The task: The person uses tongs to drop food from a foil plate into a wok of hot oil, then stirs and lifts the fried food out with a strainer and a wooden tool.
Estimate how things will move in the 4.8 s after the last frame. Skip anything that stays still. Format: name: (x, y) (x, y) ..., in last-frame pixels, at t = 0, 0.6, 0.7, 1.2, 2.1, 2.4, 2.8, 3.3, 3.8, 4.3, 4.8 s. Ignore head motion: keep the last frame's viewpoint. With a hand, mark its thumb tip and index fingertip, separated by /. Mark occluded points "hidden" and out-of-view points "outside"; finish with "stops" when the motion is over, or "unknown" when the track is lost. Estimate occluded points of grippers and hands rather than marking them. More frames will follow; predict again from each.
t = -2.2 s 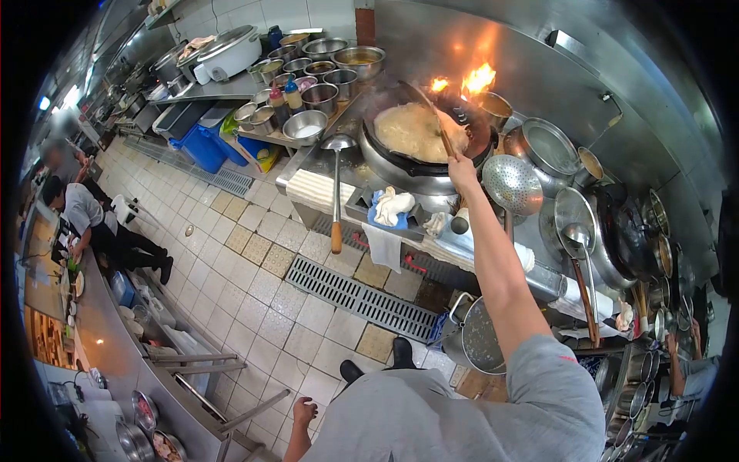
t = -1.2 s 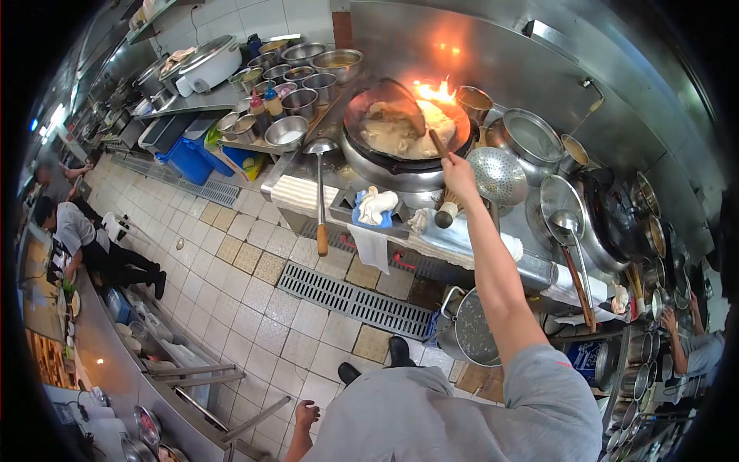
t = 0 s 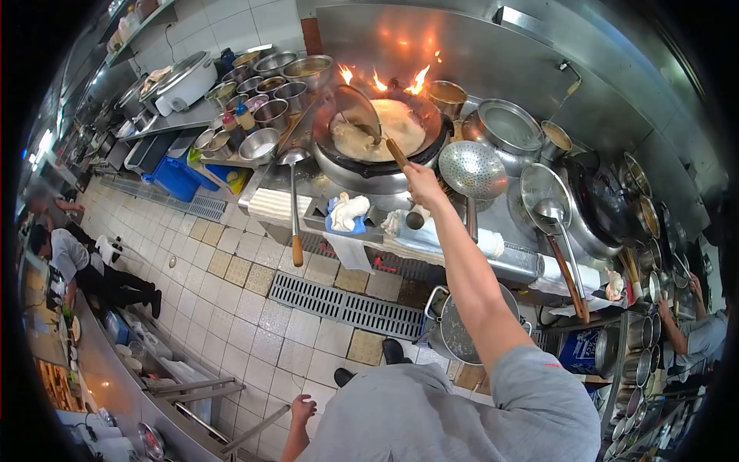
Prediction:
wire mesh strainer with wooden handle: (359, 114) (418, 113) (406, 119) (373, 103) (433, 74) (397, 109) (363, 122) (402, 92) (402, 79) (410, 72) (346, 106)
left hand: (313, 405)/(309, 396) (329, 420)/(324, 415) (327, 415)/(322, 410) (296, 402)/(291, 394) (309, 406)/(304, 398) (307, 395)/(303, 388) (300, 393)/(296, 385) (306, 405)/(303, 401) (304, 386)/(300, 378) (310, 398)/(306, 393) (295, 383)/(292, 375)
right hand: (407, 171)/(405, 167) (442, 159)/(438, 167) (431, 162)/(427, 169) (418, 154)/(414, 162) (462, 139)/(462, 136) (419, 168)/(418, 167) (392, 161)/(385, 164) (428, 150)/(426, 152) (444, 137)/(441, 139) (458, 144)/(459, 141) (395, 163)/(397, 161)

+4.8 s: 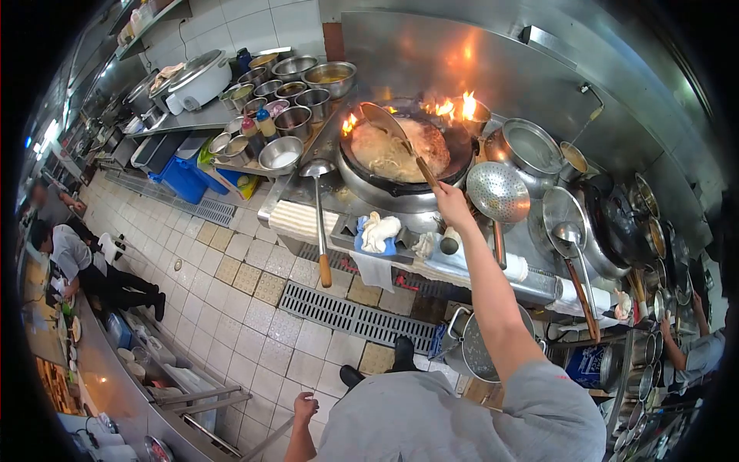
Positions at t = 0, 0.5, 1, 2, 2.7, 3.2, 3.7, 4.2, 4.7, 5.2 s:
wire mesh strainer with wooden handle: (387, 125) (388, 121) (387, 134) (417, 123) (400, 134) (433, 115) (410, 129) (410, 132) (411, 139) (403, 129)
left hand: (316, 402)/(312, 393) (320, 417)/(317, 408) (320, 412)/(317, 403) (319, 411)/(317, 401) (322, 409)/(320, 399) (326, 406)/(323, 397) (332, 391)/(330, 382) (335, 382)/(334, 373) (327, 392)/(326, 383) (319, 401)/(318, 393)
right hand: (436, 189)/(436, 186) (439, 184)/(440, 177) (449, 203)/(450, 194) (444, 186)/(437, 189) (447, 193)/(447, 193) (464, 182)/(466, 179) (442, 184)/(436, 193) (470, 213)/(467, 208) (456, 203)/(456, 198) (443, 203)/(442, 198)

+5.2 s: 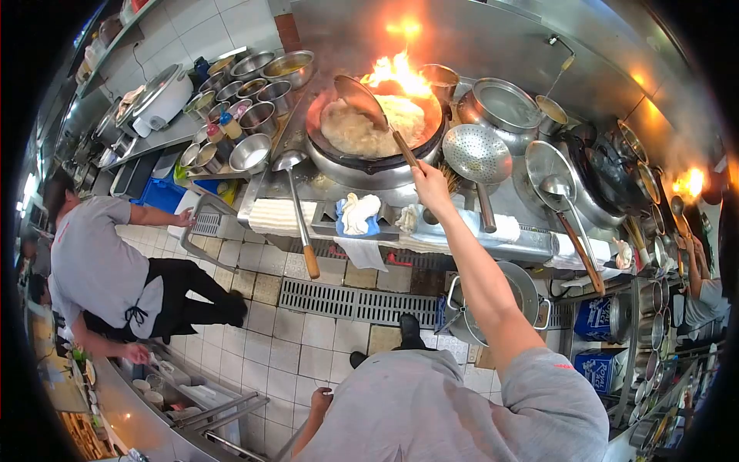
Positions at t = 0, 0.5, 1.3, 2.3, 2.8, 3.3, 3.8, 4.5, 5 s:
wire mesh strainer with wooden handle: (363, 103) (368, 93) (369, 96) (422, 95) (368, 118) (365, 84) (393, 72) (424, 64) (363, 110)
left hand: (330, 394)/(328, 386) (329, 392)/(326, 384) (326, 392)/(322, 382) (328, 399)/(324, 389) (339, 399)/(334, 396) (343, 399)/(339, 393) (345, 384)/(340, 375) (347, 401)/(343, 394) (340, 397)/(335, 389)
right hand: (417, 172)/(416, 167) (416, 175)/(419, 165) (420, 178)/(421, 170) (448, 148)/(443, 159) (406, 154)/(408, 166) (427, 149)/(423, 153) (458, 140)/(454, 144) (469, 133)/(466, 129) (429, 148)/(425, 153)

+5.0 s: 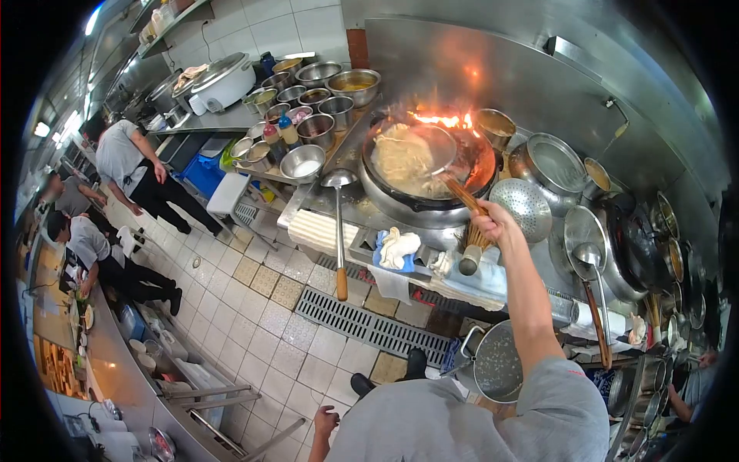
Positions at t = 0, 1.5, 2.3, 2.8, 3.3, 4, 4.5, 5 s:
wire mesh strainer with wooden handle: (424, 151) (480, 124) (441, 135) (452, 139) (466, 157) (421, 131) (433, 117) (451, 135)
left hand: (337, 414)/(333, 406) (433, 330)/(431, 307) (410, 348)/(406, 333) (331, 423)/(324, 415) (317, 413)/(313, 408) (329, 416)/(323, 409) (335, 419)/(329, 411) (340, 421)/(334, 413)
right hand: (479, 202)/(474, 206) (527, 212)/(527, 203) (485, 225)/(487, 214) (469, 213)/(465, 211) (473, 219)/(469, 224) (453, 203)/(456, 203) (474, 200)/(474, 191) (491, 193)/(488, 201)

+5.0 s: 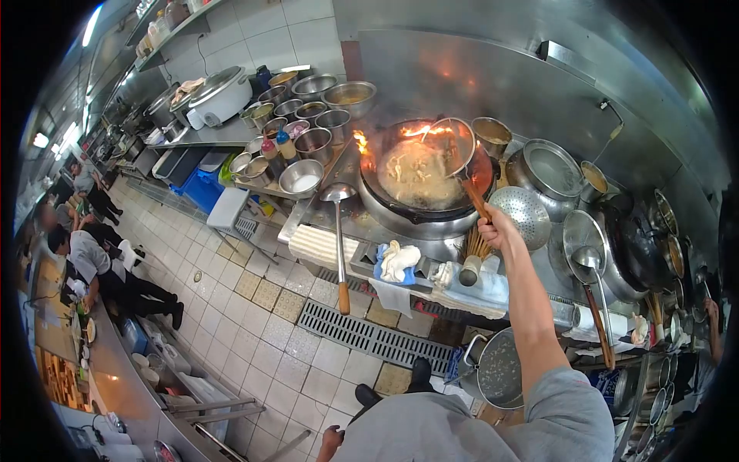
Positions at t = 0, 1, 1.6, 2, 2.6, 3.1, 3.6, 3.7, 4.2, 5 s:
wire mesh strainer with wooden handle: (448, 148) (437, 139) (501, 133) (434, 159) (438, 149) (410, 166) (480, 144) (483, 149) (437, 137) (429, 198)
left hand: (346, 432)/(339, 425) (346, 424)/(339, 415) (351, 430)/(345, 422) (345, 425)/(340, 420) (331, 429)/(327, 422) (331, 417)/(328, 407) (335, 425)/(332, 421) (335, 427)/(333, 423) (334, 427)/(328, 417) (335, 425)/(331, 416)
right hand: (489, 204)/(486, 212) (514, 220)/(506, 213) (523, 187)/(525, 178) (487, 241)/(481, 239) (466, 234)/(469, 224) (457, 248)/(454, 242) (491, 227)/(493, 222) (492, 219)/(492, 216) (472, 188)/(477, 196) (494, 282)/(498, 265)

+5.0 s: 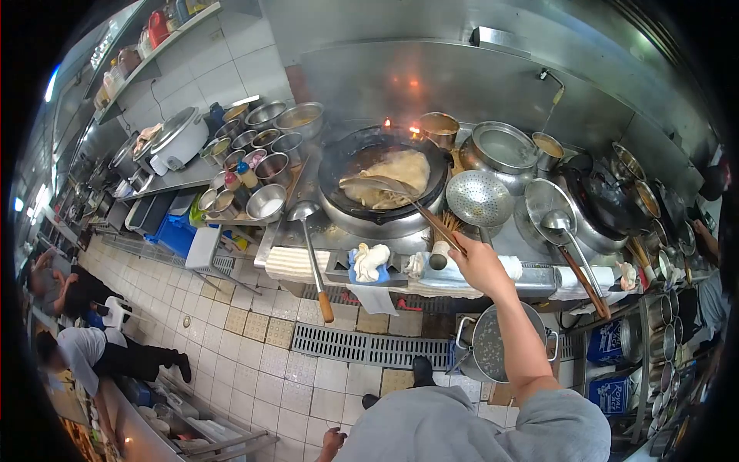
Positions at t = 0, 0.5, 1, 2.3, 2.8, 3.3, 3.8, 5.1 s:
wire mesh strainer with wooden handle: (378, 189) (370, 153) (396, 133) (405, 136) (418, 132) (374, 161) (381, 128) (375, 174)
right hand: (455, 252)/(456, 237) (415, 212)/(415, 207) (427, 205)/(431, 198) (440, 202)/(439, 207) (452, 189)/(451, 183) (434, 201)/(433, 203) (462, 197)/(455, 181) (413, 212)/(410, 216)

